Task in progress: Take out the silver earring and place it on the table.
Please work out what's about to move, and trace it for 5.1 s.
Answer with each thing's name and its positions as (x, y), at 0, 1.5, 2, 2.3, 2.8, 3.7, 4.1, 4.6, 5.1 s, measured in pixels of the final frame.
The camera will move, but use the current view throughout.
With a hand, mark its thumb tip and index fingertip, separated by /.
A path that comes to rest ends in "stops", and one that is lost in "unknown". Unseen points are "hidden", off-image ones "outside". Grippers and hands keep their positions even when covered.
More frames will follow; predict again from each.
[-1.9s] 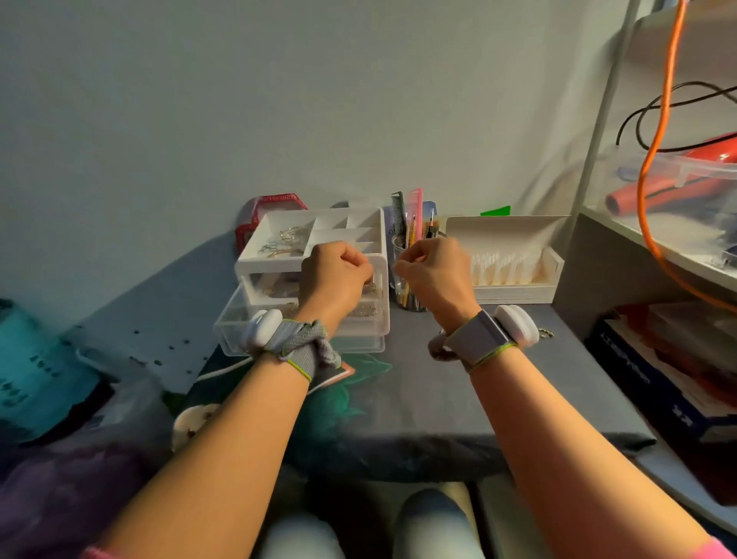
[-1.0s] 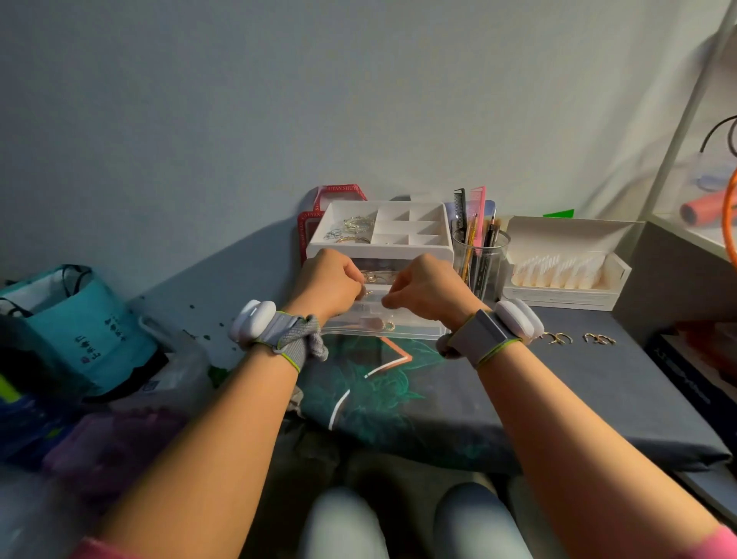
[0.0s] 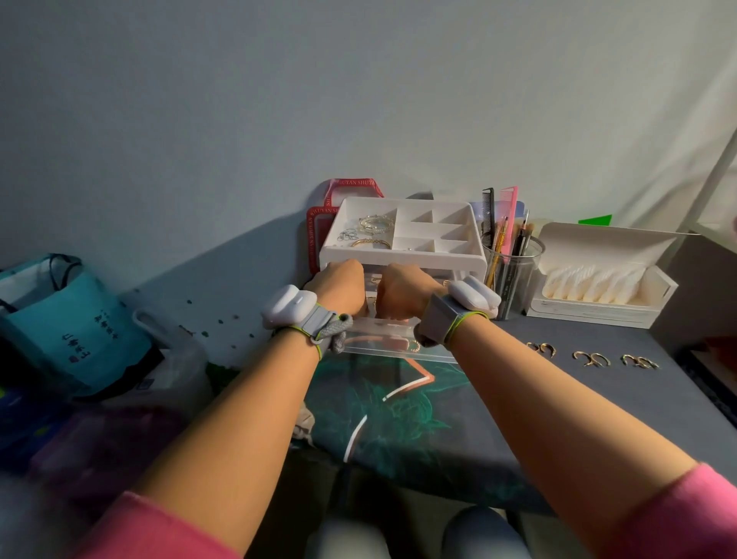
small ornate silver earring: hidden (483, 262) (559, 285) (581, 302) (596, 330) (555, 364) (528, 362) (539, 372) (556, 379)
small ornate silver earring: hidden (496, 264) (568, 287) (596, 305) (609, 333) (578, 369) (552, 365) (556, 372) (569, 380)
left hand: (355, 301)/(358, 298) (471, 269)/(476, 258) (545, 290)/(550, 280) (565, 311)/(569, 297) (582, 339)/(586, 326) (536, 369)/(551, 365) (511, 363)/(527, 362) (527, 375)/(537, 373) (547, 380)/(555, 377)
right hand: (382, 306)/(381, 303) (493, 264)/(501, 267) (559, 286)/(562, 280) (586, 305)/(594, 304) (603, 335)/(599, 330) (570, 365)/(572, 372) (548, 369)/(546, 367) (555, 376)/(550, 371) (563, 380)/(566, 377)

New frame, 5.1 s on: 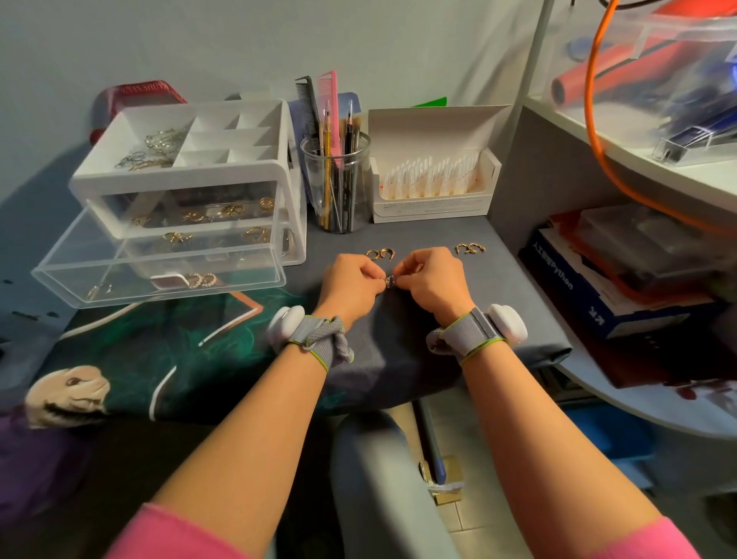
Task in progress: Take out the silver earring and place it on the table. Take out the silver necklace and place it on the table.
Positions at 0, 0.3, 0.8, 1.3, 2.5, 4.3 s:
left hand: (381, 284)/(386, 279) (378, 285)/(383, 277) (376, 270)/(381, 263) (364, 231)/(372, 224) (132, 237)/(147, 222) (187, 238)/(177, 252)
right hand: (395, 281)/(393, 278) (399, 281)/(393, 274) (413, 266)/(397, 256) (395, 240)/(379, 228) (193, 231)/(176, 226) (216, 266)/(220, 263)

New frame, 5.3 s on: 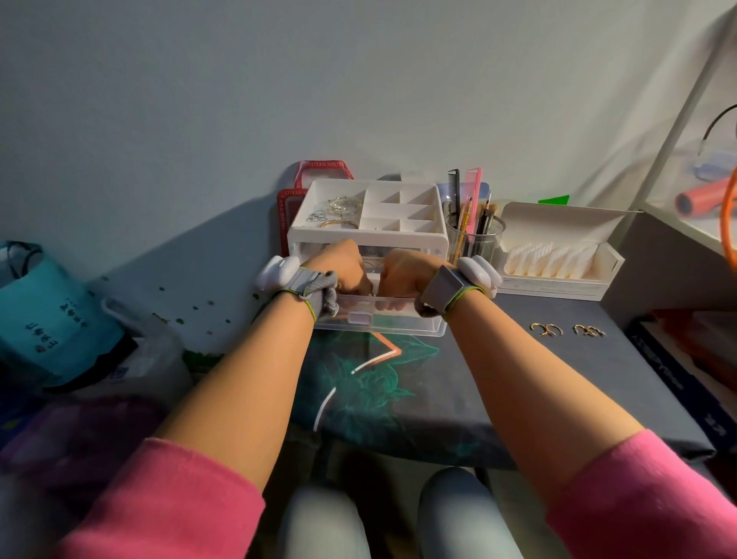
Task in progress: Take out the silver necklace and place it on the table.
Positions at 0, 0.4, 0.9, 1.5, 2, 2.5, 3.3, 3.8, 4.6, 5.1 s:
silver hoop earring: hidden (393, 248) (490, 250) (556, 301) (560, 324) (562, 327) (573, 354) (576, 356) (558, 358) (558, 358)
silver hoop earring: hidden (401, 250) (488, 250) (554, 302) (559, 325) (561, 328) (571, 354) stops
left hand: (364, 288)/(359, 286) (383, 249)/(393, 247) (475, 250)/(486, 250) (528, 298)/(548, 298) (537, 323)/(549, 319) (538, 326)/(550, 320) (541, 335)/(550, 330) (551, 348)/(551, 334) (545, 335)/(555, 338) (547, 293)/(562, 293)
right hand: (377, 307)/(384, 302) (406, 256)/(406, 255) (484, 248)/(486, 256) (548, 308)/(550, 311) (553, 333)/(551, 331) (552, 337)/(558, 336) (567, 355)/(566, 352) (571, 362)/(565, 347) (577, 352)/(571, 343) (572, 318)/(562, 315)

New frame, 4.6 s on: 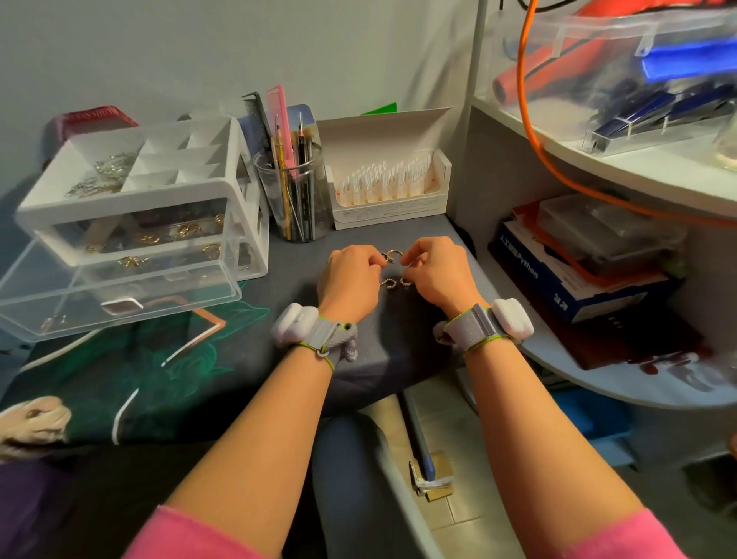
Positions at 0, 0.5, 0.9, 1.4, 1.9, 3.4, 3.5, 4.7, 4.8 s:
clear plastic drawer with earrings: (121, 286) (121, 286) (121, 286) (121, 286) (121, 286) (157, 232) (157, 230) (135, 230) (135, 230)
left hand: (372, 265)/(385, 265) (337, 221)/(356, 218) (237, 217)/(262, 209) (92, 263)/(114, 259) (79, 284)/(96, 274) (113, 216)/(110, 213) (117, 216)/(113, 212) (43, 169)/(59, 168) (51, 174)/(65, 168)
right hand: (409, 273)/(401, 265) (381, 241)/(369, 241) (294, 246)/(281, 245) (184, 266)/(177, 252) (175, 265)/(168, 254) (187, 190)/(196, 198) (188, 191)/(197, 198) (71, 163)/(74, 160) (76, 165)/(78, 162)

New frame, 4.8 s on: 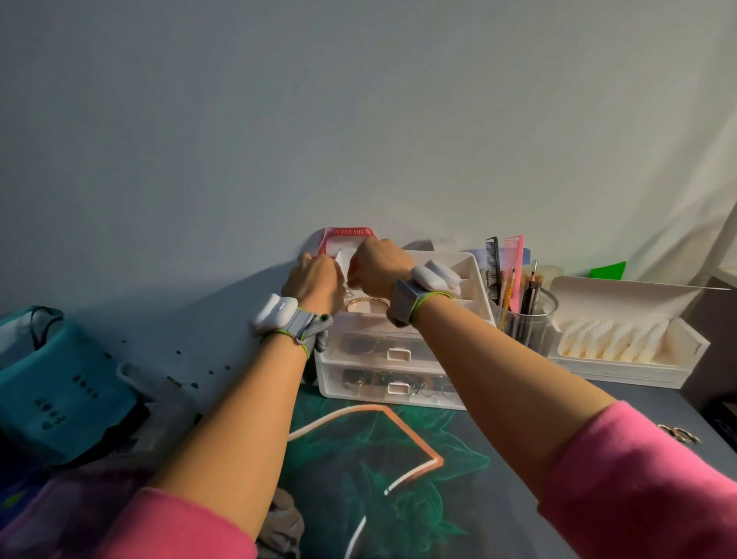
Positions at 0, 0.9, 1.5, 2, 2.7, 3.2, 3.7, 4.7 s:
thin silver necklace: hidden (347, 291) (354, 265) (376, 243) (427, 231) (498, 263) (548, 344) (593, 440)
left hand: (335, 282)/(340, 277) (342, 291)/(336, 279) (345, 246)/(346, 255) (372, 243)/(379, 250) (418, 235)/(422, 241) (475, 255)/(484, 263) (536, 316)/(549, 326) (588, 369)/(594, 375)
right hand: (357, 280)/(355, 276) (360, 277)/(356, 276) (358, 257)/(355, 260) (383, 211)/(373, 214) (474, 162)/(459, 168) (555, 205)/(544, 208) (555, 320)/(540, 328) (568, 448)/(562, 439)

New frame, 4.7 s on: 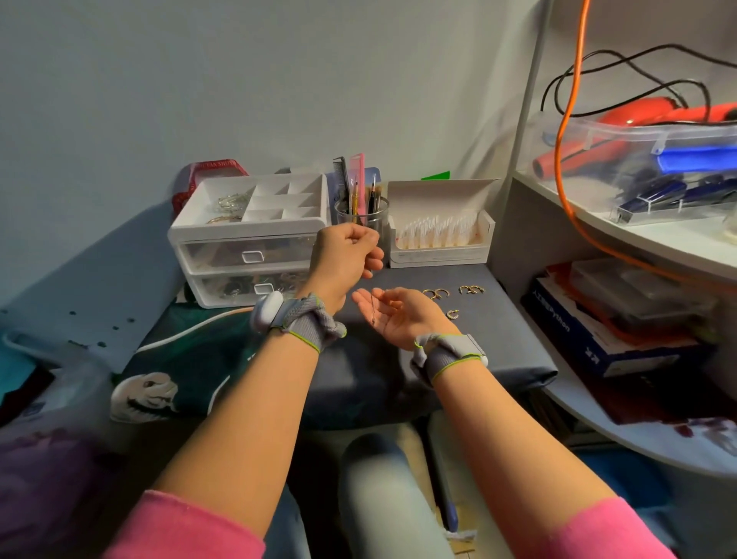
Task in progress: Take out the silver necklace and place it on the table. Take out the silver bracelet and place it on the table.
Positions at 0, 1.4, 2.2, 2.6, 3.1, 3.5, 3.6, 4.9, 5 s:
thin silver necklace: (375, 282) (373, 301) (335, 331) (337, 331) (313, 324) stops
left hand: (371, 234)/(377, 239) (343, 283)/(352, 283) (321, 320)/(320, 316) (309, 325)/(304, 321) (281, 323)/(287, 319) (251, 305)/(259, 301) (250, 302)/(256, 296) (246, 301)/(256, 286) (244, 302)/(256, 289)
right hand: (378, 301)/(370, 293) (396, 297)/(390, 287) (371, 309)/(369, 308) (378, 310)/(382, 299) (367, 301)/(363, 297) (310, 300)/(304, 294) (299, 300)/(292, 296) (274, 304)/(273, 289) (272, 305)/(269, 290)

